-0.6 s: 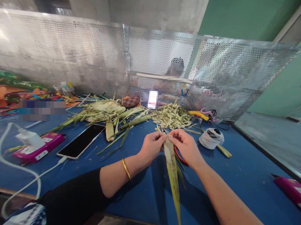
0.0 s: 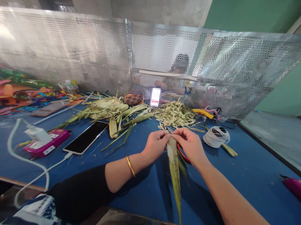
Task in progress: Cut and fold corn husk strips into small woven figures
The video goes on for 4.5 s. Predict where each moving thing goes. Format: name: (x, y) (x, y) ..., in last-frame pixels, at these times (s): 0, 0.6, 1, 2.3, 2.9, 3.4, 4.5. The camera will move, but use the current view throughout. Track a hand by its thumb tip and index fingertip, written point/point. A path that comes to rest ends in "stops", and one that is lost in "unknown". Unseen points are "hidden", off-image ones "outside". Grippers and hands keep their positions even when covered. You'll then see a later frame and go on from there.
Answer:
left hand: (171, 136)/(173, 141) (170, 137)/(171, 142) (169, 134)/(170, 139) (90, 143)/(78, 130) (85, 147)/(69, 129) (141, 136)/(144, 134) (170, 134)/(171, 138)

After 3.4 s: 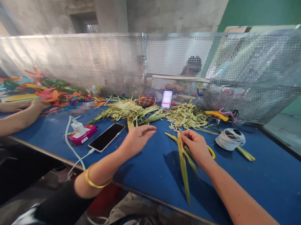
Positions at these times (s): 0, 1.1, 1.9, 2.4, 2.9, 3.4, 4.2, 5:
corn husk leaf / bundle of strips: (183, 162) (183, 161) (180, 156) (181, 152) (178, 149) (178, 146) (179, 138) (179, 136)
left hand: (155, 132)/(157, 131) (181, 132)/(182, 136) (179, 130)/(180, 135) (180, 131)/(180, 135) (177, 130)/(179, 134) (177, 131)/(178, 135) (179, 132)/(178, 136) (178, 132)/(177, 137)

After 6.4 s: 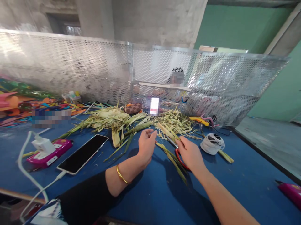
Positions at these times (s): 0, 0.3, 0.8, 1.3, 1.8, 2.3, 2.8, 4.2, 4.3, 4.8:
corn husk leaf / bundle of strips: (169, 134) (170, 144) (171, 146) (174, 149) (175, 150) (175, 149) (174, 150) (159, 140) (158, 141) (162, 140)
left hand: (157, 131)/(155, 131) (169, 146)/(169, 147) (175, 142)/(175, 152) (178, 148)/(179, 156) (173, 146)/(175, 154) (175, 144)/(175, 153) (176, 149)/(177, 155) (160, 130)/(161, 134) (154, 127)/(156, 129) (163, 132)/(166, 136)
right hand: (176, 141)/(179, 148) (174, 144)/(174, 147) (176, 138)/(175, 140) (179, 135)/(181, 140) (176, 137)/(177, 139) (179, 136)/(181, 140) (176, 137)/(176, 139) (160, 152)/(165, 160) (160, 154)/(164, 161) (164, 149)/(168, 157)

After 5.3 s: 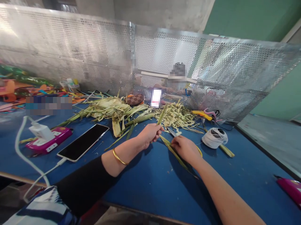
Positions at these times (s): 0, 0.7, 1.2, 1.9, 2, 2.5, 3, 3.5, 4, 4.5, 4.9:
corn husk leaf / bundle of strips: (160, 121) (169, 133) (169, 143) (170, 132) (170, 130) (178, 137) (160, 122) (170, 135) (170, 132) (177, 132) (182, 134)
narrow green corn husk strip: (179, 160) (179, 160) (179, 160) (179, 160) (179, 160) (179, 160) (168, 147) (162, 151) hidden hidden hidden
left hand: (160, 128)/(163, 131) (169, 140)/(172, 145) (172, 144)/(176, 150) (171, 138)/(172, 143) (171, 138)/(172, 142) (178, 143)/(176, 151) (160, 128)/(162, 133) (170, 139)/(173, 148) (170, 135)/(172, 144) (174, 137)/(172, 147) (179, 141)/(174, 148)
right hand: (174, 145)/(172, 146) (181, 137)/(177, 140) (179, 137)/(176, 141) (185, 130)/(182, 124) (188, 128)/(186, 125) (178, 131)/(181, 139) (173, 147)/(172, 149) (171, 143)/(170, 148) (178, 130)/(179, 134) (177, 132)/(177, 133) (185, 128)/(185, 130)

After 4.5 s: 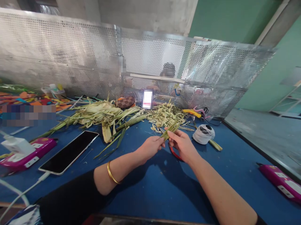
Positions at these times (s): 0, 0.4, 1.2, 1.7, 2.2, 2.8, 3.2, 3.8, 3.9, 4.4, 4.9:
corn husk leaf / bundle of strips: (168, 133) (172, 134) (166, 135) (159, 128) (149, 145) (154, 145) (156, 148) (150, 149) (148, 150) (146, 146) (146, 146)
red and yellow scissors: (175, 149) (175, 149) (175, 149) (175, 149) (175, 149) (175, 149) (175, 149) (175, 149) (175, 149) (180, 148) (202, 154)
spool of white string: (204, 134) (204, 134) (204, 134) (204, 134) (204, 134) (204, 134) (204, 134) (196, 131) (196, 132) (198, 130) (198, 130)
left hand: (165, 137)/(164, 147) (170, 141)/(165, 149) (164, 137)/(162, 146) (160, 131)/(158, 139) (164, 130)/(163, 133) (166, 129)/(169, 132) (173, 137)/(170, 140) (162, 135)/(162, 137) (161, 135)/(162, 137) (159, 131)/(159, 133) (158, 131)/(158, 132)
right hand: (167, 132)/(167, 133) (174, 128)/(175, 130) (168, 132)/(168, 134) (188, 122)/(185, 121) (193, 139)/(190, 142) (178, 138)/(176, 141) (169, 152)/(168, 157) (196, 130)/(197, 123) (198, 131)/(199, 122) (189, 156)/(181, 144) (198, 152)/(193, 151)

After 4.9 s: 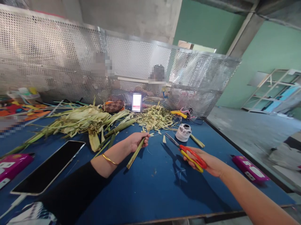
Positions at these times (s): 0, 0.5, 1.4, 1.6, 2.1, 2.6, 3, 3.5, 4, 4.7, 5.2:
corn husk leaf / bundle of strips: (137, 151) (135, 151) (145, 152) (147, 155) (144, 150) (143, 151) (143, 149) (156, 134) (152, 142) (148, 138) (138, 139)
red and yellow scissors: (187, 154) (181, 149) (183, 157) stops
left hand: (148, 135)/(148, 136) (149, 135)/(148, 137) (163, 140)/(163, 145) (164, 142)/(163, 145) (159, 135)/(158, 138) (157, 136)/(159, 140) (159, 138)/(158, 142) (157, 135)/(158, 141) (157, 146)/(159, 152) (154, 135)/(154, 140) (155, 144)/(157, 148)
right hand: (184, 152)/(180, 151) (176, 149)/(175, 148) (160, 135)/(161, 139) (161, 136)/(161, 140) (158, 141)/(155, 139) (167, 131)/(167, 135) (169, 130)/(170, 135) (161, 137)/(163, 141) (160, 140)/(162, 145) (157, 145)/(155, 150) (162, 138)/(164, 144)

